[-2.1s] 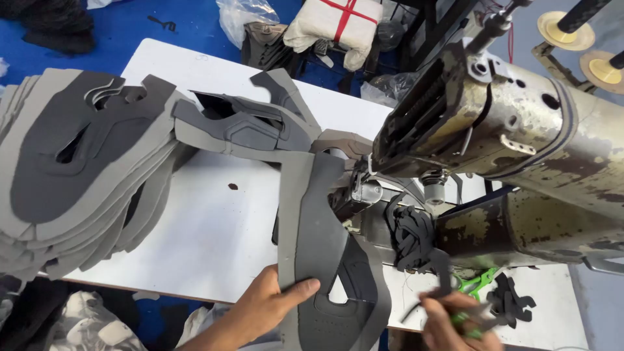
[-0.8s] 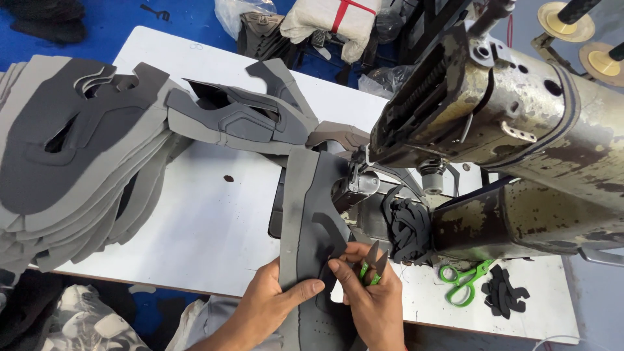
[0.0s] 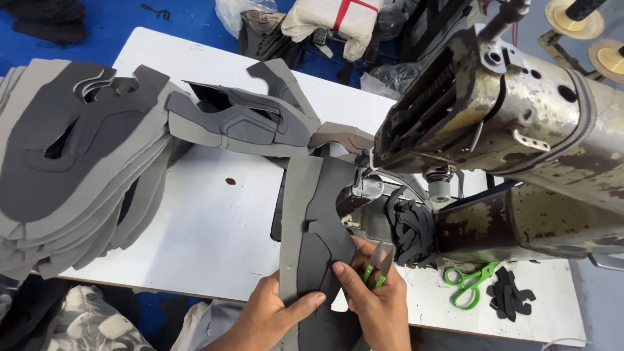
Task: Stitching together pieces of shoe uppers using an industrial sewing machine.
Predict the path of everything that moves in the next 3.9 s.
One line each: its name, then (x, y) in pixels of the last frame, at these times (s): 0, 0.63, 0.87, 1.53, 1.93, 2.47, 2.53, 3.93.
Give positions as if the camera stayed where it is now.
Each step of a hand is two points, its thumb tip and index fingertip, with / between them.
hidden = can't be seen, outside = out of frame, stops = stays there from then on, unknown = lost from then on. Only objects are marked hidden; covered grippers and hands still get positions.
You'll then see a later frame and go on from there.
grey and black shoe upper: (317, 249) (321, 258) (320, 256) (350, 263) (325, 261) (331, 267) (331, 266) (359, 263)
green-handled thread snips: (376, 268) (412, 284) (401, 288) (416, 327) (443, 311) (388, 276) (389, 275) (396, 290)
small black curved overlay strip: (330, 252) (321, 255) (324, 254) (327, 250) (325, 251) (341, 270) (340, 269) (359, 278)
left hand: (319, 298)/(320, 277) (319, 289)/(318, 273) (320, 286)/(316, 276) (317, 282)/(312, 274) (318, 282)/(315, 273) (328, 311)/(329, 294) (329, 312)/(330, 295) (361, 257)/(355, 249)
right hand: (338, 267)/(350, 242) (382, 271)/(388, 256) (388, 281)/(377, 281) (385, 323)/(401, 294) (412, 299)/(414, 286) (349, 275)/(357, 254) (349, 275)/(358, 256) (364, 280)/(365, 273)

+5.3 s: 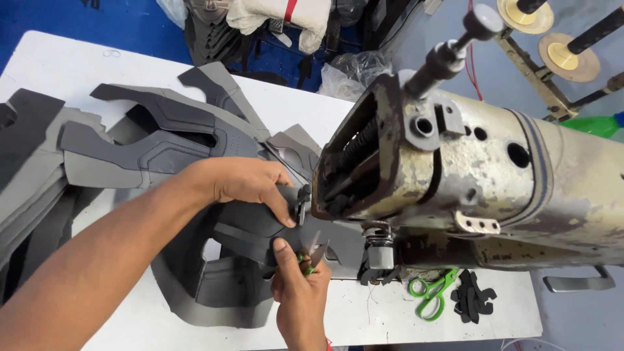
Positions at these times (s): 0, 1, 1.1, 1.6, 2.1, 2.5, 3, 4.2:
grey and black shoe upper: (239, 244) (247, 257) (249, 256) (296, 257) (304, 262) (307, 268) (309, 263) (304, 224)
green-handled thread snips: (312, 256) (327, 252) (328, 250) (400, 278) (391, 319) (384, 321) (380, 325) (370, 302)
small black curved overlay strip: (261, 239) (268, 248) (270, 246) (293, 243) (293, 247) (294, 252) (290, 247) (289, 197)
left hand: (286, 225)/(289, 225) (282, 236)/(278, 217) (282, 231)/(279, 215) (288, 240)/(290, 232) (287, 255)/(289, 245) (289, 268)/(293, 251) (290, 273)/(289, 257) (288, 236)/(292, 221)
right hand: (282, 243)/(282, 265) (302, 235)/(292, 248) (303, 234)/(294, 252) (377, 262)/(379, 270) (355, 296)/(374, 276) (341, 308)/(367, 276) (336, 313)/(366, 279) (354, 286)/(347, 283)

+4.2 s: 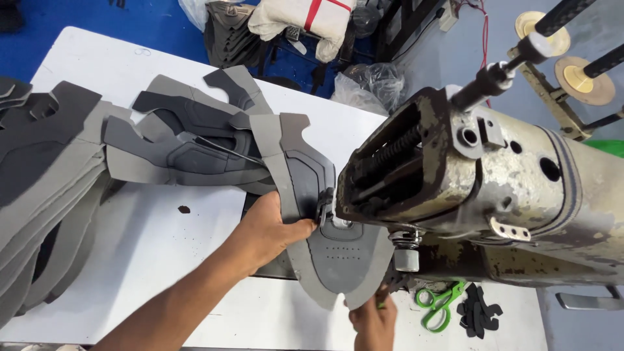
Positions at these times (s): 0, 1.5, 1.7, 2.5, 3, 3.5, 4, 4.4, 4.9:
grey and black shoe upper: (327, 214) (338, 256) (338, 256) (338, 256) (338, 256) (338, 256) (338, 256) (304, 239) (304, 238)
grey and black shoe upper: (219, 156) (219, 156) (219, 156) (247, 178) (227, 188) (211, 176) (221, 118) stops
green-handled thread snips: (381, 297) (353, 313) (352, 312) (307, 305) (265, 297) (251, 289) (303, 341) (360, 271) (367, 256)
small black curved overlay strip: (318, 185) (269, 327) (269, 327) (269, 327) (269, 327) (269, 327) (269, 327) hidden hidden
left hand: (313, 224)/(315, 211) outside outside/(318, 328) (267, 216)/(259, 205) (236, 253)/(224, 224) (212, 247)/(204, 228) (254, 204)/(262, 182) (311, 230)/(311, 210) (311, 228)/(313, 215)
right hand: (365, 281)/(358, 278) (339, 299)/(340, 300) (339, 300)/(340, 298) (334, 313)/(326, 311) (258, 273)/(258, 282) (250, 271)/(245, 286) (279, 329)/(289, 300) (336, 265)/(346, 240) (341, 247)/(346, 229)

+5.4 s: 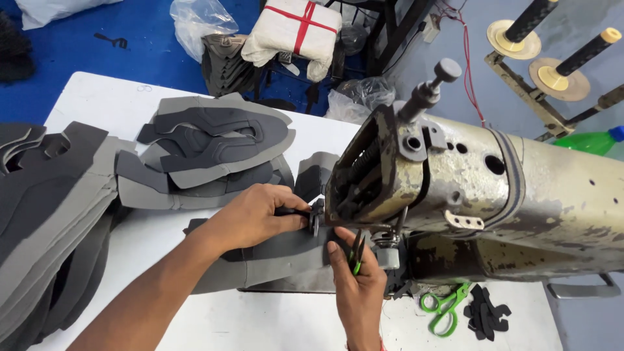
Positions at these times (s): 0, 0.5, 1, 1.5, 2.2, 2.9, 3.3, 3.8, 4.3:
grey and black shoe upper: (297, 239) (306, 238) (311, 243) (319, 243) (316, 227) (312, 220) (309, 215) (313, 215) (329, 171)
green-handled thread snips: (357, 253) (364, 300) (377, 295) (388, 292) (373, 271) (372, 255) (374, 241) (371, 256) (358, 300)
small black curved overlay strip: hidden (297, 243) (309, 267) (314, 261) (319, 240) (298, 226) (299, 227) hidden hidden
left hand: (304, 224)/(307, 212) (305, 245)/(301, 235) (314, 250)/(306, 245) (310, 276)/(303, 239) (311, 230)/(321, 205) (308, 251)/(302, 222) (304, 241)/(299, 208) (299, 212)/(329, 197) (304, 209)/(309, 178)
right hand: (333, 247)/(337, 232) (339, 298)/(357, 258) (350, 296)/(366, 258) (361, 291)/(373, 262) (348, 272)/(351, 257) (347, 252)/(349, 240) (349, 237)/(345, 234) (350, 246)/(351, 239) (347, 292)/(341, 288)

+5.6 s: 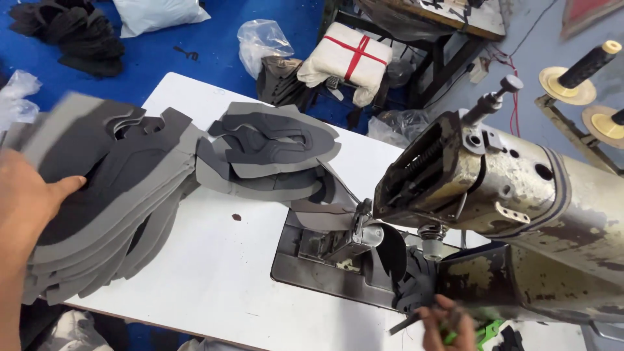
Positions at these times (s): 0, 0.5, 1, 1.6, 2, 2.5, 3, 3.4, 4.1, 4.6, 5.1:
grey and black shoe upper: (97, 171) (134, 205) (333, 329) (316, 306) (298, 306) (303, 306) (311, 310) (325, 313) (325, 312) (353, 306) (349, 305)
green-handled thread snips: (451, 327) (442, 350) outside (399, 344) (367, 321) (364, 323) (407, 322) (379, 324) (418, 341) outside outside
small black curved overlay strip: (409, 322) hidden hidden (357, 307) (326, 301) (324, 304) (322, 298) (335, 309) (326, 304) (328, 297) (327, 292)
left hand: (77, 175)/(22, 172) (96, 248)/(103, 232) outside/(298, 312) (315, 336)/(317, 327) (311, 343)/(311, 331) (315, 350)/(316, 331) (310, 341)/(309, 323) outside/(320, 326) (313, 348)/(315, 314) (318, 335)/(317, 310) (317, 330)/(316, 311)

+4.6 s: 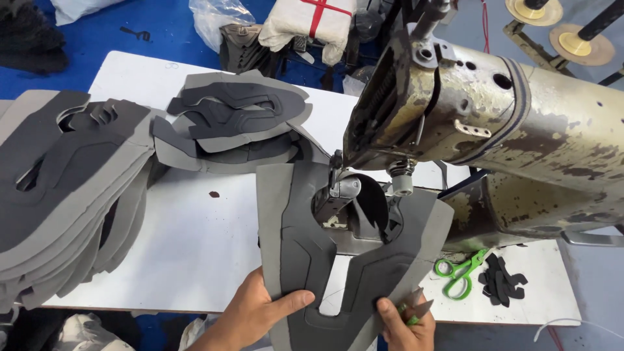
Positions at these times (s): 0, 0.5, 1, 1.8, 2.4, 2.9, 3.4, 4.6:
grey and black shoe upper: (339, 261) (337, 260) (329, 260) (320, 256) (337, 252) (295, 240) (273, 211) (272, 214)
green-handled thread snips: (414, 308) (412, 306) (425, 299) (360, 268) (378, 281) (350, 248) (330, 219) (343, 207)
small black curved overlay strip: (317, 258) (315, 254) (315, 258) (315, 266) (337, 262) (309, 247) (287, 203) (300, 203)
left hand: (311, 295)/(308, 273) (310, 291)/(308, 274) (309, 295)/(309, 277) (311, 310)/(312, 291) (324, 254)/(325, 250) (321, 212)/(321, 213) (310, 181)/(313, 183) (303, 191)/(306, 182)
right hand: (382, 297)/(392, 279) (379, 298)/(388, 282) (393, 285)/(407, 271) (322, 270)/(330, 252) (342, 270)/(351, 261) (320, 248)/(322, 255) (304, 211)/(300, 216) (319, 200)/(315, 209)

